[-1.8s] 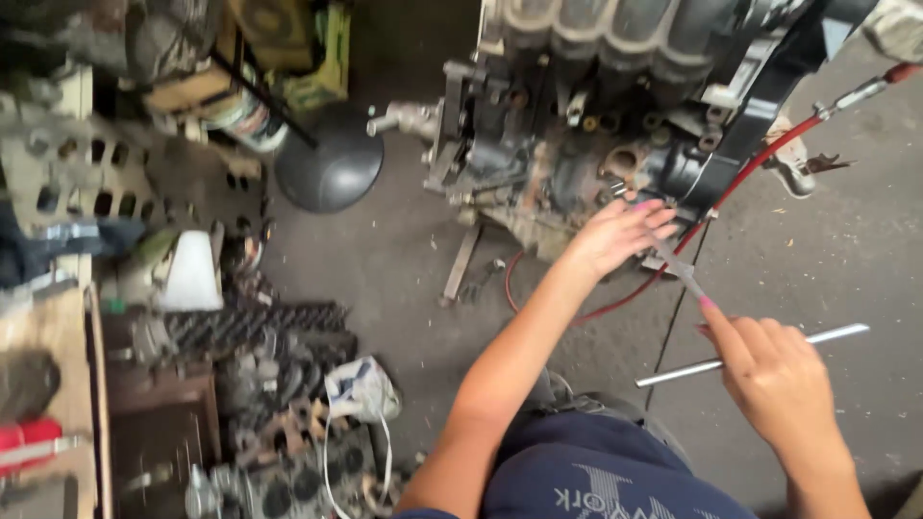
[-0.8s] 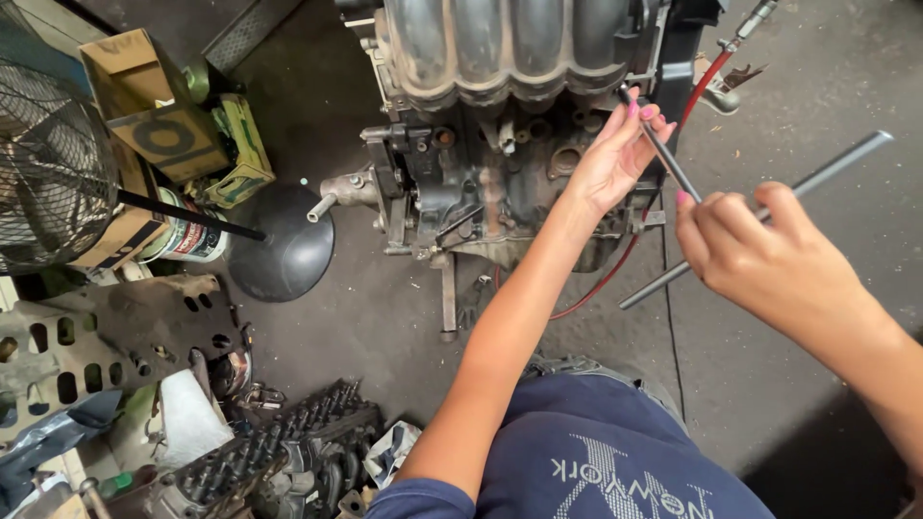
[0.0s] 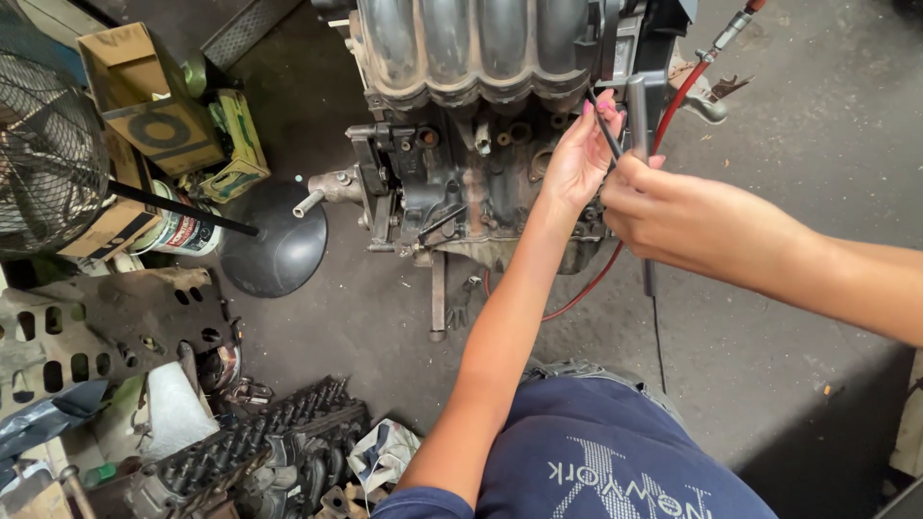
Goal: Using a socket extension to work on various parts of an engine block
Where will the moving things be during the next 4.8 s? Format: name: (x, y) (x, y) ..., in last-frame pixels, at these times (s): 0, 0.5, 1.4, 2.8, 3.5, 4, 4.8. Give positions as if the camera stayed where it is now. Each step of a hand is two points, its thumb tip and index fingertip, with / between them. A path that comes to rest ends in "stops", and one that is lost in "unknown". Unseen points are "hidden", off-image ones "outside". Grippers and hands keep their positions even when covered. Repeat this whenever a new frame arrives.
steel T-handle socket wrench: (623, 159) (620, 161) (615, 210) (595, 205) (581, 207) (577, 208) (589, 208)
left hand: (589, 105)/(609, 90) (591, 107)/(619, 86) (587, 112)/(592, 107) (586, 113)/(585, 103) (577, 108)/(578, 97) (578, 109)/(573, 102) (580, 112)/(584, 95)
right hand: (645, 200)/(643, 188) (628, 200)/(632, 184) (656, 234)/(698, 194) (563, 275)/(539, 255) (533, 315)/(525, 269) (607, 276)/(620, 201) (636, 252)/(646, 187)

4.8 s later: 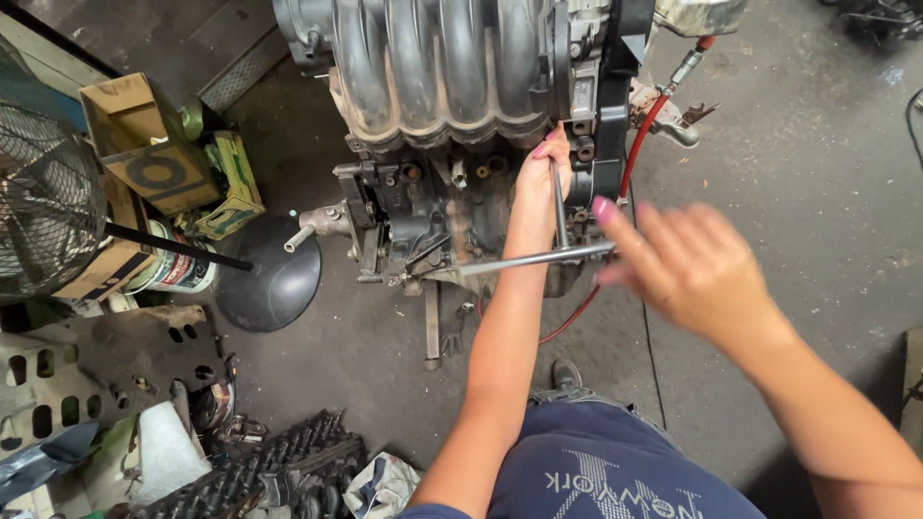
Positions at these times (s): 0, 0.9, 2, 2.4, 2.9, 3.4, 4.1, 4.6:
steel T-handle socket wrench: (562, 231) (553, 221) (584, 222) (592, 220) (587, 217) (574, 240) (564, 263) (618, 313)
left hand: (553, 140)/(556, 125) (547, 137)/(551, 123) (558, 139)/(571, 121) (561, 143)/(577, 123) (546, 219)/(607, 212) (507, 247)/(509, 243) (502, 198)/(549, 218) (711, 393)/(718, 378)
right hand: (599, 270)/(601, 208) (519, 330)/(506, 277) (582, 246)/(581, 245) (603, 242)/(593, 237) (609, 247)/(599, 258) (618, 254)/(574, 258) (572, 239)/(556, 239) (595, 246)/(572, 239)

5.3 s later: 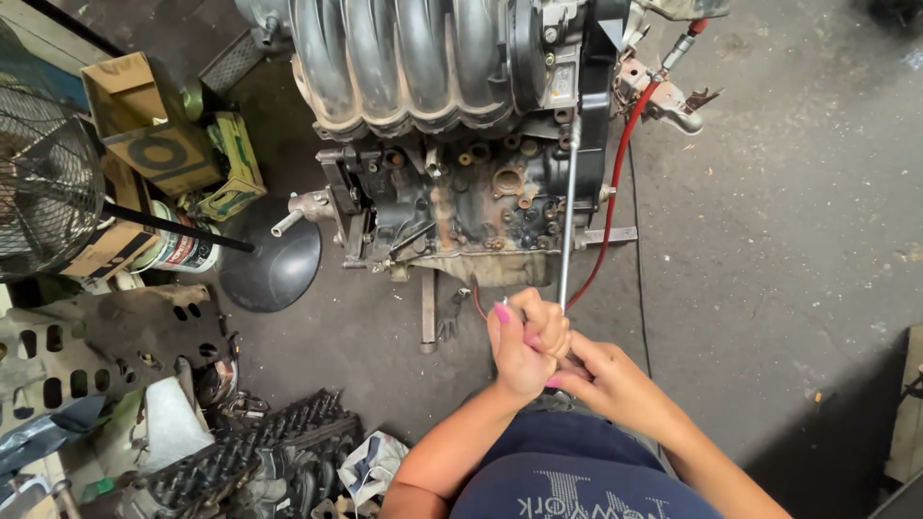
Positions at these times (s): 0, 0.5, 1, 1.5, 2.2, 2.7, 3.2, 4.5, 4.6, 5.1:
steel T-handle socket wrench: (562, 288) (564, 381) (560, 327) (547, 268) (532, 210) (543, 217) (565, 238) (546, 222) (530, 229) (540, 237)
left hand: (492, 302)/(527, 337) (529, 211)/(538, 233) (573, 231)/(587, 249) (537, 156)/(554, 146) (524, 132)/(547, 122) (535, 303)/(545, 280) (500, 221)/(510, 217) (463, 187)/(486, 206) (456, 176)/(494, 195) (553, 150)/(569, 193)
right hand: (551, 377)/(568, 376) (568, 381)/(592, 362) (559, 369)/(567, 363) (556, 307)/(533, 294) (573, 224)/(519, 210) (514, 255)/(506, 209) (575, 263)/(601, 252) (593, 252)/(605, 244) (563, 275)/(566, 272) (528, 269)/(538, 286)

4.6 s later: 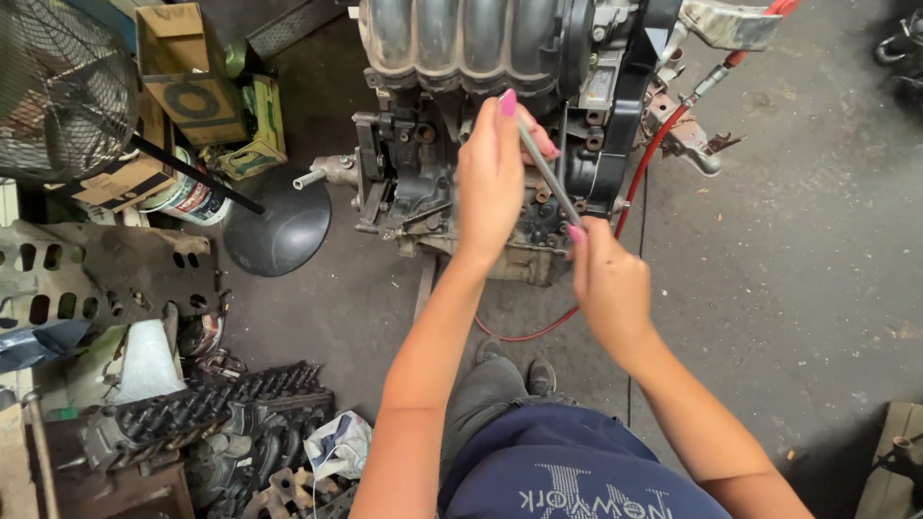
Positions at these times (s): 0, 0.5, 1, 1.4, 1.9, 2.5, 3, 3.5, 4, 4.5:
steel T-handle socket wrench: (555, 179) (562, 191) (550, 215) (518, 205) (522, 183) (524, 180) (532, 197) (534, 196) (534, 181) (529, 191)
left hand: (505, 103)/(532, 134) (599, 78)/(601, 136) (625, 134)/(591, 175) (600, 122)/(566, 159) (523, 213)/(512, 179) (512, 213)/(506, 197) (522, 196)/(518, 179) (509, 168)/(486, 204) (523, 143)/(488, 178) (509, 147)/(477, 189)
right hand: (575, 236)/(578, 236) (541, 236)/(548, 253) (551, 244)/(574, 207) (584, 181)/(551, 177) (519, 201)/(564, 158) (514, 199)/(577, 150) (519, 215)/(581, 170) (516, 212)/(597, 182) (527, 190)/(595, 186) (525, 193)/(594, 203)

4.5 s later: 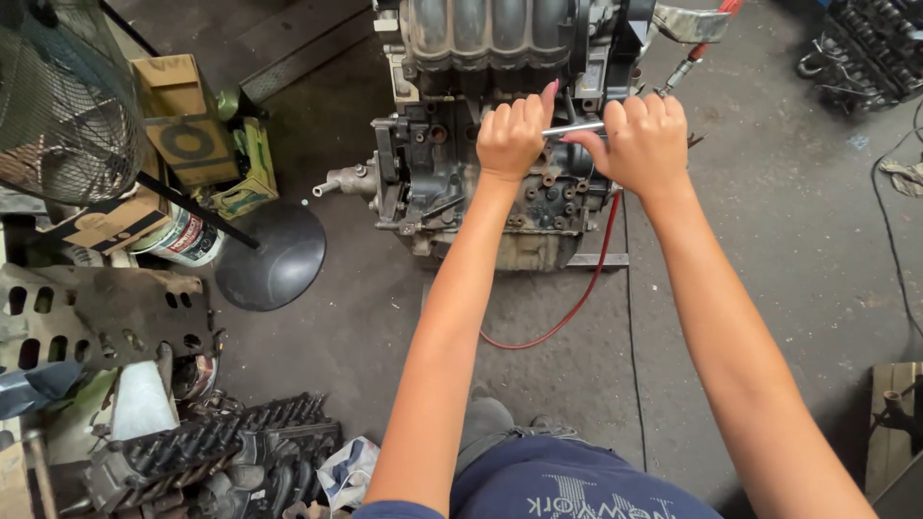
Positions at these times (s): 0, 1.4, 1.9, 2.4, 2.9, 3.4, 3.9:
steel T-handle socket wrench: (573, 127) (576, 120) (576, 114) (579, 116) (565, 105) (573, 95) (581, 95)
left hand: (559, 85)/(531, 127) (591, 74)/(544, 96) (608, 72)/(554, 82) (596, 86)/(573, 88) (610, 79)/(556, 73) (627, 80)/(580, 62) (631, 64)/(609, 40)
right hand: (567, 132)/(624, 136) (568, 125)/(609, 154) (572, 125)/(598, 164) (582, 134)/(606, 166) (574, 121)/(593, 163) (577, 114)/(578, 160) (582, 110)/(575, 152)

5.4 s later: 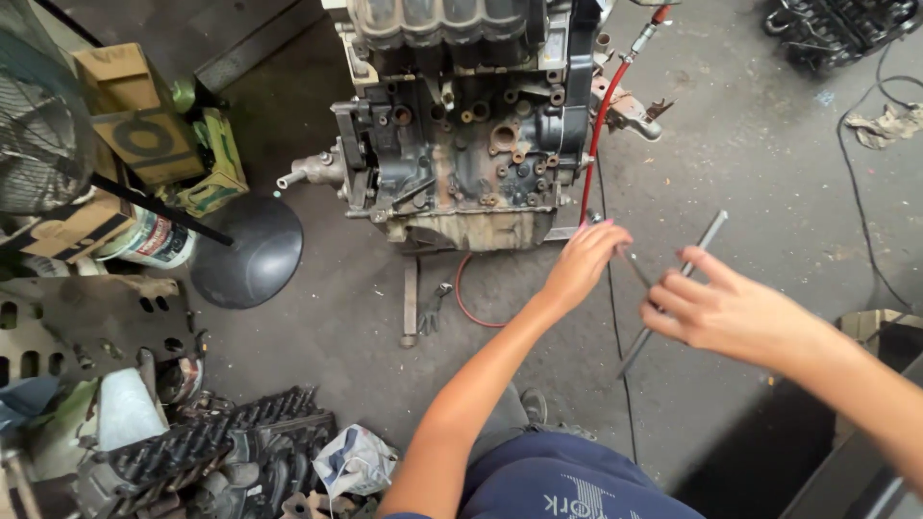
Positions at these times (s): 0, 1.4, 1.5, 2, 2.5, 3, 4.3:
steel T-handle socket wrench: (652, 288) outside (589, 20) (593, 23) (573, 50) (573, 17) (593, 37)
left hand: (613, 248)/(627, 244) (589, 25)/outside (596, 16)/outside (651, 73)/(672, 67) (632, 95)/(643, 107) (521, 14)/(505, 5) outside
right hand: (679, 300)/(659, 305) (647, 19)/(629, 20) (627, 30)/(614, 33) outside/(597, 2) (593, 59)/(586, 62) (603, 9)/(603, 18) (588, 127)/(593, 104)

